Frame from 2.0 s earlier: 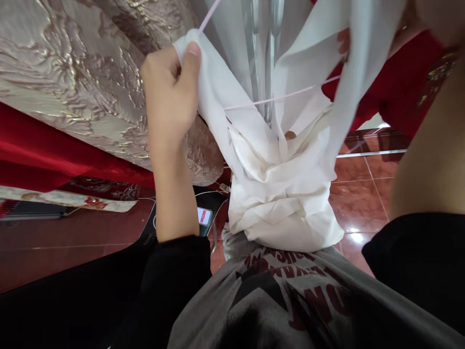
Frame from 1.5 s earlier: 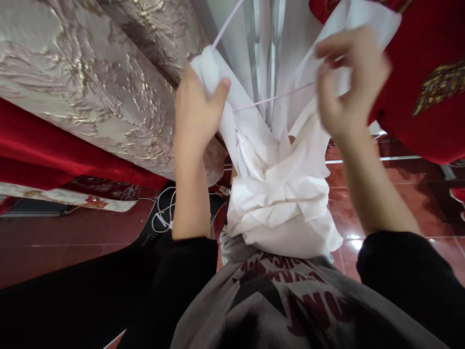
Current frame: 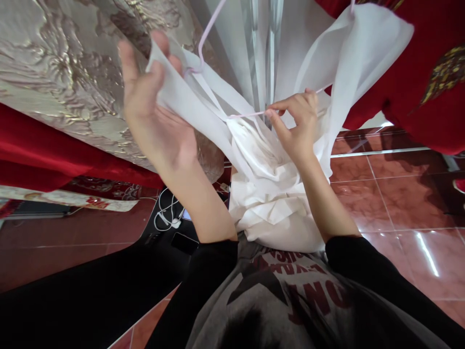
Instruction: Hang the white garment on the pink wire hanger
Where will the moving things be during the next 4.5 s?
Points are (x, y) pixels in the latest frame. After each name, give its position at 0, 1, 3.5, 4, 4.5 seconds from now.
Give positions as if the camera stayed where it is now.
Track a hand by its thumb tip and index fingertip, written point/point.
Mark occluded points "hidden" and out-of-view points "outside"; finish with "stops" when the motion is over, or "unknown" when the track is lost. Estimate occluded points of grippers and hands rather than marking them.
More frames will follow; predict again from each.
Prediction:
white garment: (275, 179) (284, 177) (274, 178) stops
pink wire hanger: (280, 107) (276, 108) hidden (292, 103) (286, 103)
left hand: (147, 73)/(118, 32) (204, 113)/(220, 117) (192, 126)/(162, 101) (185, 86)/(163, 49) (215, 61)/(209, 32)
right hand: (270, 112)/(270, 115) (377, 98)/(461, 43) unknown

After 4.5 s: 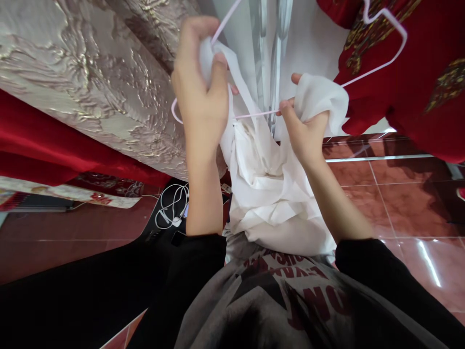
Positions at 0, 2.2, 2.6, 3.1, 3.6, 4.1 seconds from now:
white garment: (275, 182) (281, 179) (279, 180) (277, 180) (286, 174) (284, 176)
pink wire hanger: (291, 108) (282, 96) (290, 101) (285, 106) (282, 109) (285, 111)
left hand: (224, 67)/(220, 40) (212, 96)/(211, 36) (151, 90)/(137, 42) (223, 125)/(208, 105) (230, 109)/(233, 109) (233, 110)/(235, 112)
right hand: (285, 103)/(292, 84) (278, 103)/(274, 93) (273, 108)/(273, 109) (268, 119)/(260, 109) (348, 112)/(372, 89) (330, 115)/(331, 119)

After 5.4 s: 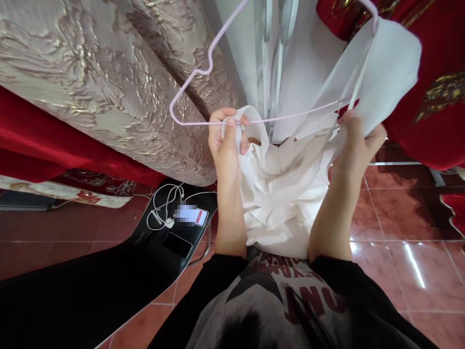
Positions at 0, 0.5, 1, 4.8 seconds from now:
pink wire hanger: (289, 116) (302, 112) (296, 114) (296, 102)
left hand: (233, 112)/(234, 116) (236, 112)/(237, 118) (235, 113)/(236, 119) (222, 87)/(240, 57)
right hand: (349, 115)/(342, 126) outside outside unknown

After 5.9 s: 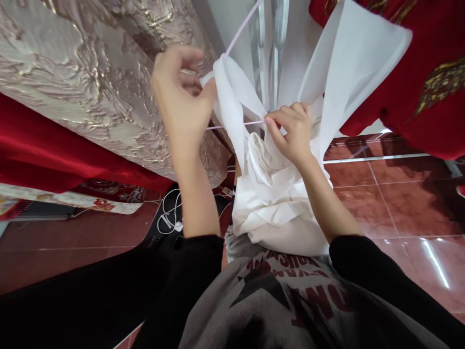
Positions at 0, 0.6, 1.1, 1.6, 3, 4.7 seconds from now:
white garment: (280, 184) (277, 184) (279, 183) (278, 185) (285, 178) (290, 175)
left hand: (224, 90)/(205, 63) (249, 117)/(234, 108) (190, 74)/(196, 41) (200, 130)/(208, 120) (216, 116)/(232, 122) (216, 114)/(233, 123)
right hand: (269, 119)/(266, 126) (265, 122)/(260, 126) (263, 124)/(258, 127) (262, 125)/(257, 123) (325, 123)/(341, 108) unknown

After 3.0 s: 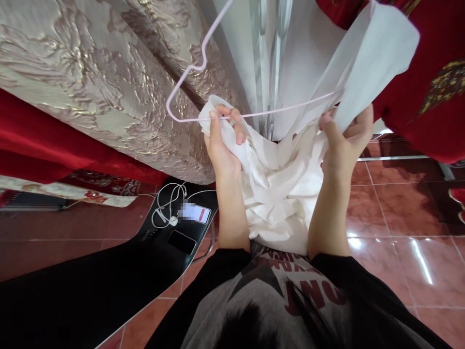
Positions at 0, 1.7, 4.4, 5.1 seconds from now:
pink wire hanger: (282, 110) (287, 108) (282, 90) (287, 105)
left hand: (211, 108)/(228, 115) (211, 105)/(229, 116) (207, 34)/(203, 77) (244, 117)/(243, 127)

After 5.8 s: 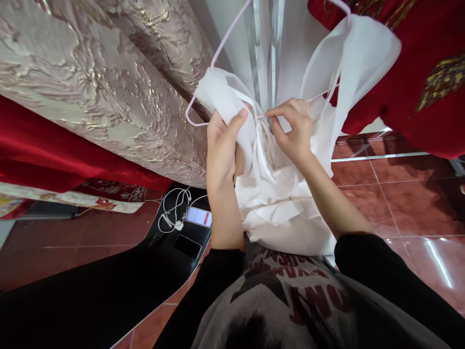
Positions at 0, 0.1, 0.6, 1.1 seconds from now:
pink wire hanger: (287, 111) (288, 110) (287, 111) (270, 112)
left hand: (245, 107)/(245, 105) (237, 101)/(239, 97) (162, 110)/(154, 91) (220, 118)/(228, 111)

